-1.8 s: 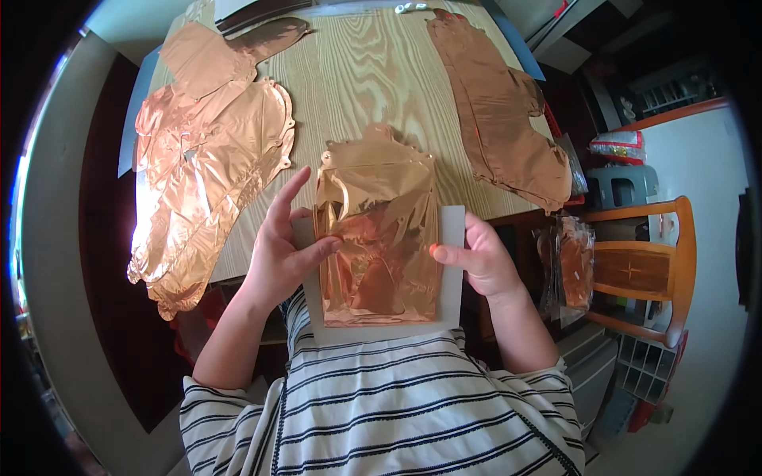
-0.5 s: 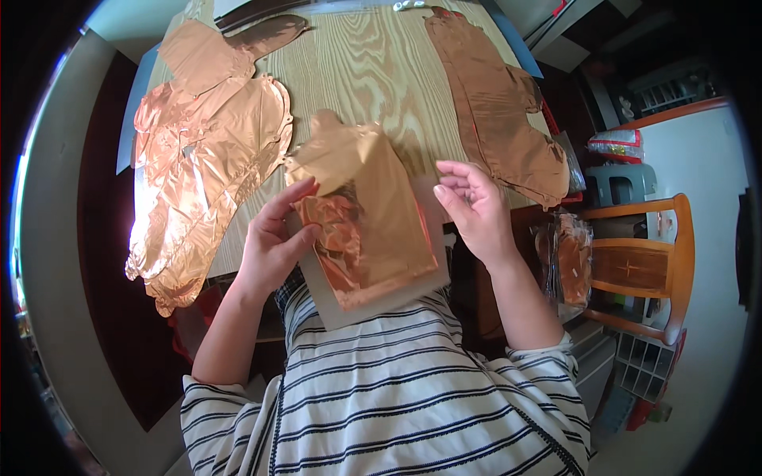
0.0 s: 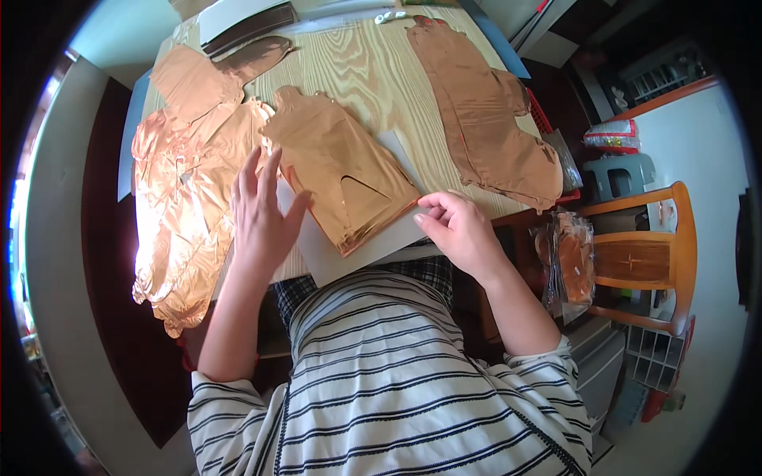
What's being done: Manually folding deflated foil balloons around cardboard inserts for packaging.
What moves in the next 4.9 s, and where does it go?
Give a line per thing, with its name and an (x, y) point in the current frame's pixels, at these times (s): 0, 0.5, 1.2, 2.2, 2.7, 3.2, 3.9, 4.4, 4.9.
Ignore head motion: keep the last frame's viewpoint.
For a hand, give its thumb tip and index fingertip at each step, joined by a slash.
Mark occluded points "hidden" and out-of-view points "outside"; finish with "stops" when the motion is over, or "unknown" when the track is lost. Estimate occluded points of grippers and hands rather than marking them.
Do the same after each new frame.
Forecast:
folded copper foil balloon: (337, 173) (337, 169) (338, 171) (345, 157) (348, 151) (340, 152) (345, 159) (344, 153) (345, 152)
left hand: (306, 198)/(281, 153) (351, 257)/(332, 198) (351, 258)/(329, 196) (296, 235)/(277, 193) (311, 239)/(299, 204) (321, 240)/(323, 225) (335, 254)/(336, 225) (333, 241)/(323, 235) (327, 242)/(327, 227)
right hand: (419, 218)/(425, 203) (407, 205)/(412, 196) (402, 239)/(406, 232) (389, 212)/(380, 215) (398, 208)/(391, 211) (407, 207)/(401, 214) (406, 211)/(408, 221) (412, 204)/(414, 208) (416, 196)/(410, 204)

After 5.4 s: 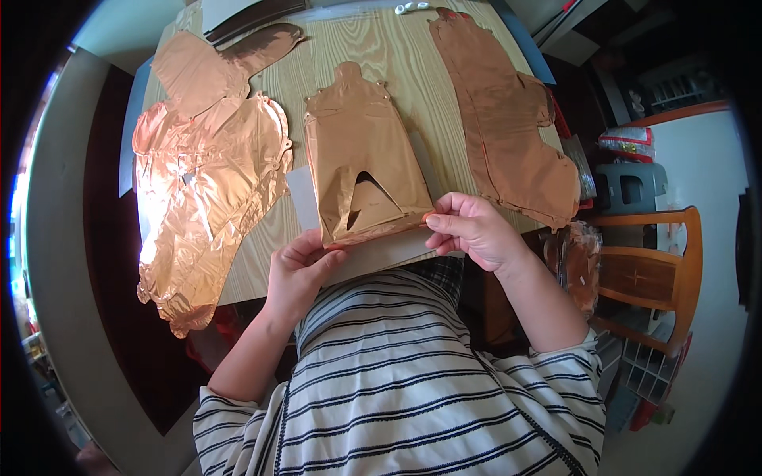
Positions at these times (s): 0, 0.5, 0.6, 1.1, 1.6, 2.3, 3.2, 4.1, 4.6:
left hand: (340, 255)/(341, 236) (324, 256)/(325, 239) (322, 256)/(323, 238) (327, 256)/(331, 244) (330, 252)/(337, 243) (334, 250)/(340, 232) (333, 220)/(323, 201) (330, 200)/(326, 206) (320, 203)/(314, 205)
right hand: (428, 214)/(428, 219) (430, 195)/(419, 198) (424, 198)/(414, 204) (421, 204)/(414, 206) (422, 189)/(417, 196) (414, 187)/(416, 197) (422, 190)/(425, 197) stops

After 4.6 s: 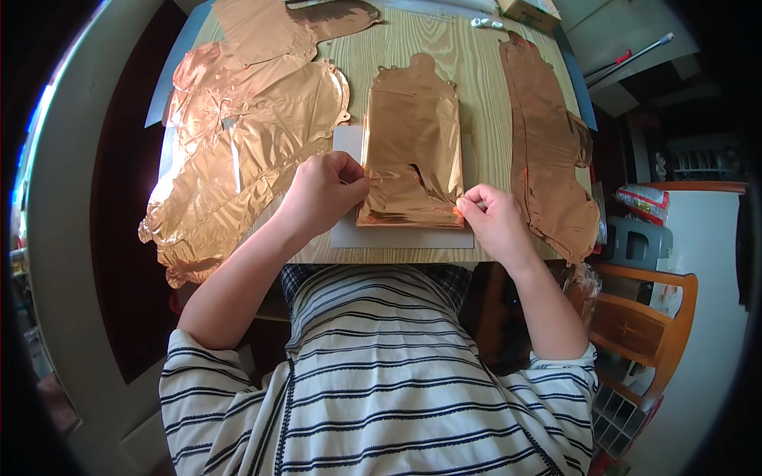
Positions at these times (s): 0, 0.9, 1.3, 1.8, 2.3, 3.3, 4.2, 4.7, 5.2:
left hand: (364, 183)/(355, 184) (368, 200)/(374, 185) (361, 198)/(367, 186) (362, 201)/(366, 189) (376, 202)/(377, 186) (416, 210)/(447, 196) (418, 206)/(449, 192) stops
right hand: (460, 200)/(462, 207) (454, 205)/(461, 211) (454, 206)/(464, 206) (455, 212)/(453, 190) (455, 211)/(454, 189) (460, 218)/(465, 194) (415, 262)/(440, 214) (386, 281)/(408, 231) (355, 281)/(366, 233)

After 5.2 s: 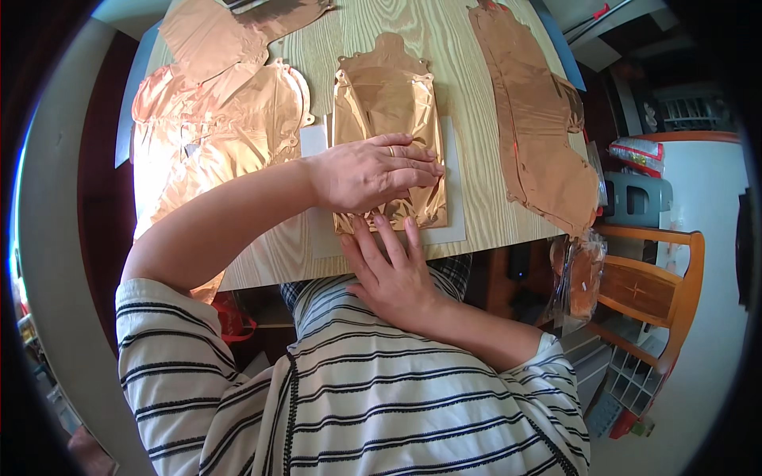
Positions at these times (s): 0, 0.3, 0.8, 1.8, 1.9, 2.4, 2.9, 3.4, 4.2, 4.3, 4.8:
folded copper foil balloon: (387, 133) (384, 133) (385, 132) (385, 140) (386, 139) (381, 139) (376, 139) stops
left hand: (400, 196)/(433, 178) (400, 199)/(431, 177) (402, 199)/(436, 175) (373, 127)/(393, 84) (398, 178)/(416, 119) (359, 275)/(358, 206) (345, 250)/(330, 183) (333, 208)/(315, 158) (348, 220)/(344, 190) (348, 222)/(343, 191) (342, 231)/(346, 183)
right hand: (349, 289)/(350, 238) (368, 268)/(377, 222) (418, 223)/(428, 190) (418, 215)/(431, 180) (419, 215)/(431, 180) (422, 213)/(431, 178) (360, 233)/(347, 188) (358, 234)/(341, 196) (365, 214)/(369, 161) (363, 216)/(369, 159) (397, 213)/(404, 157)

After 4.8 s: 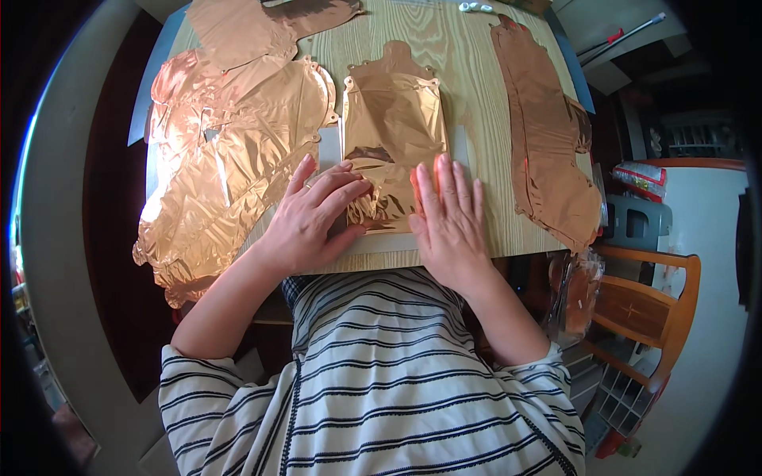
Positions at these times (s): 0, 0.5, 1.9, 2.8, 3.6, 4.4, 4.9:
folded copper foil balloon: (394, 140) (393, 143) (396, 142) (395, 157) (408, 231) (422, 267) (416, 263)
grey cardboard insert: (394, 188) (394, 188) (394, 188) (394, 188) (410, 260) (418, 298) (414, 297)
left hand: (357, 229)/(366, 182) (352, 236)/(375, 222) (360, 203)/(362, 157) (349, 203)/(358, 179) (350, 268)/(340, 230) (378, 266)/(366, 203) (367, 261)/(353, 219)
right hand: (411, 216)/(423, 163) (429, 215)/(445, 166) unknown

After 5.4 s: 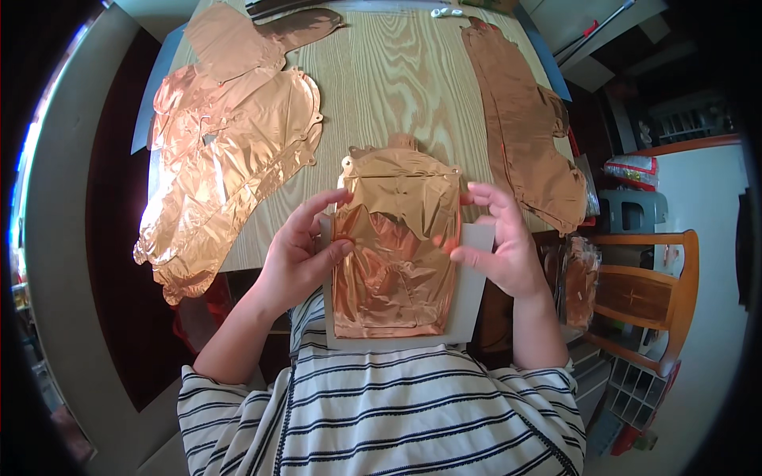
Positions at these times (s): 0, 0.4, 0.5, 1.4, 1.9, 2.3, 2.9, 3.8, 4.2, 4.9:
folded copper foil balloon: (396, 242) (394, 245) (395, 245) (396, 291) (393, 219) (403, 225) (393, 232) (384, 243) stops
grey cardboard insert: (402, 282) (402, 286) (402, 288) (403, 302) (402, 237) (410, 232) (404, 239) (403, 250) stops
left hand: (349, 248)/(342, 190) (347, 253)/(345, 209) (346, 253)/(345, 214) (340, 252)/(336, 255) (392, 181)/(379, 152) (399, 184)/(391, 166) (388, 190)/(386, 170) (378, 192)/(373, 185) (379, 189)/(371, 198) (372, 202)/(371, 191)
right hand: (454, 245)/(467, 187) (456, 253)/(447, 216) (457, 249)/(448, 217) (462, 251)/(454, 242) (434, 173)/(431, 172) (471, 189)/(495, 165) (444, 267)/(437, 256) (438, 278)/(441, 267) (439, 278)/(439, 265) (439, 276)/(442, 259)

